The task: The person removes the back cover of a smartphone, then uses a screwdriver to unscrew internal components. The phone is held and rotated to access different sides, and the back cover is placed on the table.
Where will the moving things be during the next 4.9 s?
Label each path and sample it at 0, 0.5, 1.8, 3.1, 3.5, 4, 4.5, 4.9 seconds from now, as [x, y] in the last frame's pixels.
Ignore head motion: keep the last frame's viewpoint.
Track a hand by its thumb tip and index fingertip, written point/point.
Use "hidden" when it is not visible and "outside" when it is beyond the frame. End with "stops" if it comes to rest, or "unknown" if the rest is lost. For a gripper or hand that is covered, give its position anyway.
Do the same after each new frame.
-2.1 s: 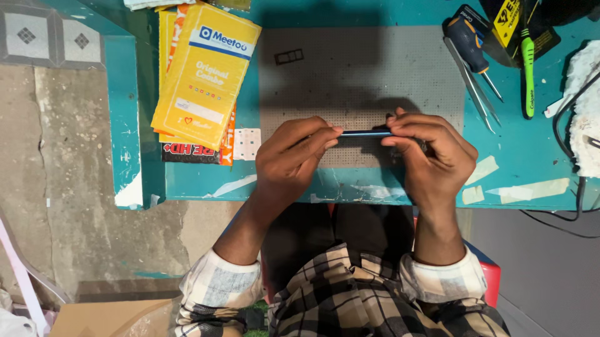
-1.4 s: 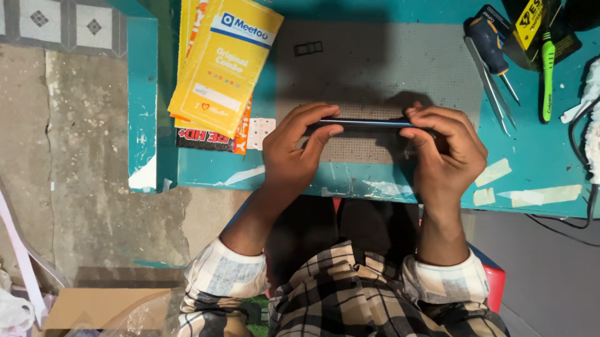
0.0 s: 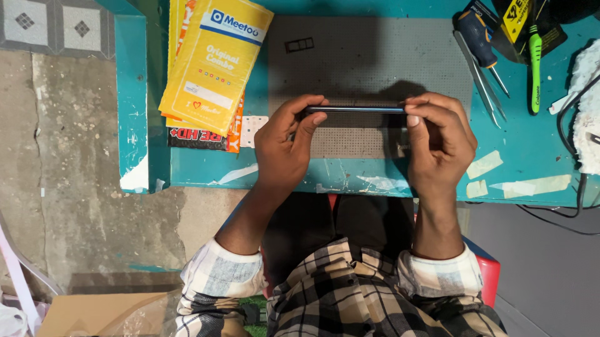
dark blue smartphone: [357, 110] [361, 110] [343, 134] [380, 160] [385, 161] [390, 154] [384, 150] [401, 134]
left hand: [321, 116]/[319, 98] [326, 117]/[321, 97] [335, 139]/[329, 123] [375, 184]/[363, 163] [377, 187]/[364, 165] [366, 168]/[368, 147] [364, 155]/[365, 143] [354, 139]/[372, 122]
right hand: [410, 111]/[409, 111] [414, 112]/[414, 112] [354, 127]/[355, 129] [419, 168]/[422, 148] [426, 169]/[426, 151] [422, 156]/[421, 146] [392, 149]/[395, 138] [465, 132]/[455, 125]

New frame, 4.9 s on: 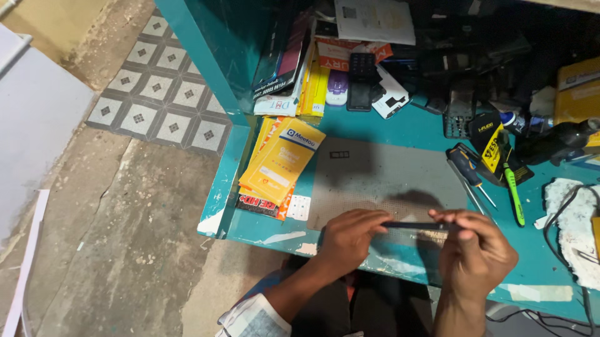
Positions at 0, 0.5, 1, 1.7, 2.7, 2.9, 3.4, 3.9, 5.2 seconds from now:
dark blue smartphone: [412, 226] [385, 216] stops
left hand: [374, 226]/[389, 213] [367, 217]/[369, 207] [370, 218]/[373, 207] [376, 220]/[379, 206] [383, 222]/[383, 210] stops
right hand: [462, 229]/[455, 223] [419, 224]/[425, 210] [407, 226]/[411, 215] [408, 222]/[411, 211] [402, 225]/[407, 215] [398, 223]/[404, 216] [398, 222]/[404, 217] [392, 218]/[395, 214] [385, 221]/[387, 212]

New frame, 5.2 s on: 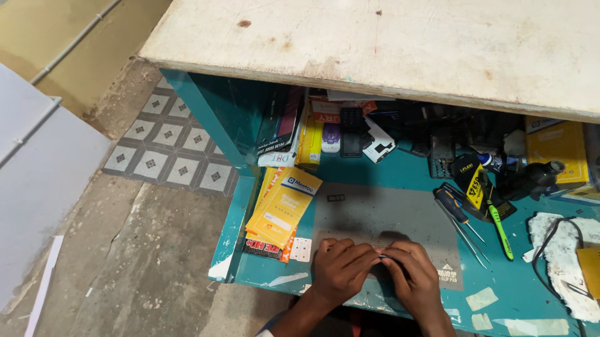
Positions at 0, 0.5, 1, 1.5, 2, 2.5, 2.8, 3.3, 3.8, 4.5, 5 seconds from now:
dark blue smartphone: [382, 256] [382, 256] [381, 254] [380, 253] [379, 254] [379, 252] [376, 251] [370, 254] [369, 247] [374, 245] [379, 251]
left hand: [376, 260]/[379, 252] [376, 258]/[379, 249] [377, 257]/[376, 251] [375, 256]/[374, 249] [376, 257]/[374, 252] [376, 255]/[375, 252] [369, 255]/[365, 247] [368, 257]/[359, 248] [354, 246]/[350, 238] [360, 249]/[359, 239] [361, 254]/[360, 248]

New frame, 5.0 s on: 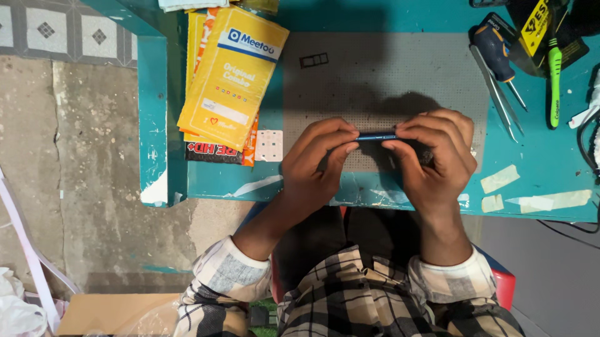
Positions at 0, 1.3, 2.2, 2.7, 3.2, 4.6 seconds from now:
dark blue smartphone: [377, 137] [369, 137] [385, 151] [405, 145] [324, 135] [304, 132]
small black SIM tray: [313, 60] [313, 60] [313, 60] [313, 60] [313, 60] [348, 76]
left hand: [353, 143]/[351, 135] [359, 142]/[354, 134] [351, 152]/[357, 134] [366, 159]/[359, 147] [306, 124]/[303, 110] [293, 119]/[299, 112]
right hand: [379, 138]/[401, 132] [371, 134]/[380, 137] [396, 145]/[391, 137] [385, 151]/[395, 126] [345, 172]/[361, 152] [357, 81]/[357, 69]

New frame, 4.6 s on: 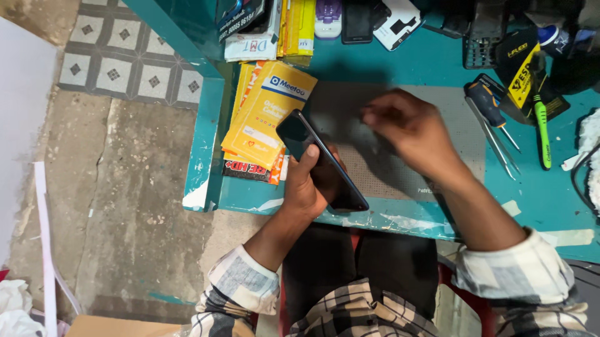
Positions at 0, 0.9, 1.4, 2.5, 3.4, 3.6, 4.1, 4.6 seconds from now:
dark blue smartphone: [323, 161] [322, 152] [322, 152] [323, 154] [333, 135] [332, 136] [329, 152] [329, 155]
small black SIM tray: [363, 116] [378, 157] [377, 153] [378, 162] [392, 145] hidden hidden hidden
left hand: [315, 149]/[320, 144] [301, 149]/[321, 139] [300, 151]/[318, 139] [325, 165]/[321, 151] [331, 130]/[328, 117] [329, 135]/[329, 124] [295, 158]/[321, 148] [294, 166]/[325, 148]
right hand: [371, 121]/[371, 112] [381, 163]/[386, 140] [378, 160]/[382, 137] [389, 168]/[401, 153] [390, 154]/[401, 134] [393, 156]/[402, 143] [395, 174]/[413, 161] [391, 180]/[408, 169]

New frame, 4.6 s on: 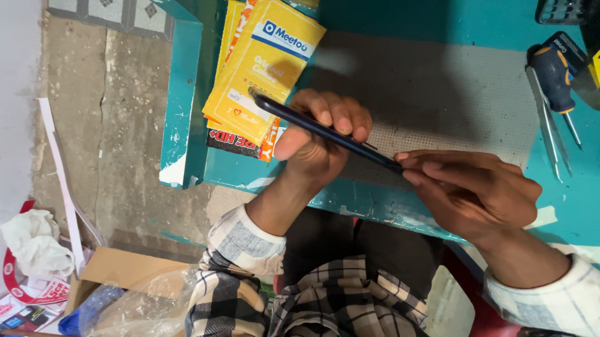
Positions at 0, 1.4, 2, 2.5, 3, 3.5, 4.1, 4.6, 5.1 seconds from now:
dark blue smartphone: [330, 135] [346, 101] [346, 96] [346, 92] [347, 92] [349, 91] [340, 97] [346, 99] [351, 149]
small black SIM tray: hidden hidden [415, 130] [425, 130] [416, 132] [414, 130] [409, 136] [410, 139] [443, 161]
left hand: [285, 147]/[327, 125] [352, 100]/[348, 78] [333, 74]/[345, 58] [332, 80]/[347, 60] [337, 77]/[347, 57] [344, 81]/[351, 61] [336, 91]/[352, 72] [337, 93]/[361, 76] [316, 152]/[328, 148]
right hand: [404, 170]/[427, 162] [401, 134]/[397, 124] [442, 121]/[438, 103] [438, 126]/[444, 112] [423, 133]/[428, 114] [419, 128]/[426, 106] [425, 136]/[427, 125] [426, 139]/[430, 131] [442, 154]/[464, 159]

